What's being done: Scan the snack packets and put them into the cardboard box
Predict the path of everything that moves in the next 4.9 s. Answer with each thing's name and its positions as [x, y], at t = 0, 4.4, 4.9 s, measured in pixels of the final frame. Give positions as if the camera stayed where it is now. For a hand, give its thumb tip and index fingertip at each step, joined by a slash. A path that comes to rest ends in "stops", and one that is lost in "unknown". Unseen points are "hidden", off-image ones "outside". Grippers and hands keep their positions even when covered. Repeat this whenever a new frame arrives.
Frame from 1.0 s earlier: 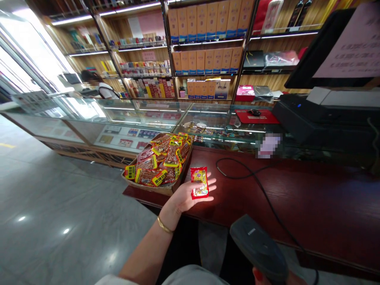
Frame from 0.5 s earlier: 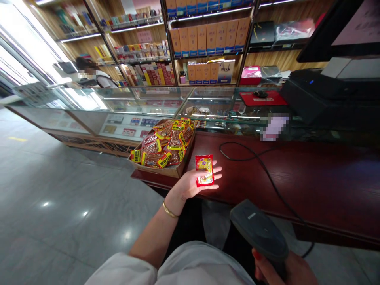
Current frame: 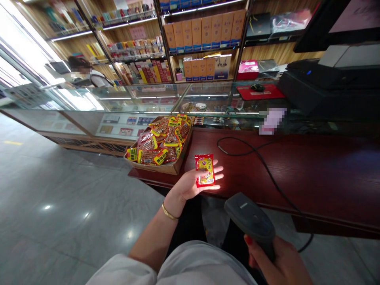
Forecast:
small red snack packet: [205, 170] hidden [156, 140]

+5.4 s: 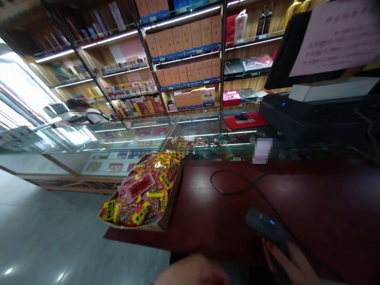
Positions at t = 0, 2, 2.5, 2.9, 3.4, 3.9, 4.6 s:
gray handheld barcode scanner: [267, 228] [235, 238] [163, 241] [103, 266] [120, 252] [117, 260] [190, 273]
yellow-labeled brown snack packet: hidden hidden hidden [144, 210] [144, 210] [140, 213] [214, 227]
left hand: outside [129, 218]/[121, 205] [168, 263]/[173, 243] [116, 276]/[129, 270] [131, 264]/[138, 257] [131, 268]/[140, 266] outside
right hand: [267, 243]/[265, 252] [242, 258]/[232, 267] outside/[165, 252] [168, 202]/[169, 195] [153, 204]/[155, 202] [151, 209]/[154, 206] [224, 225]/[221, 219]

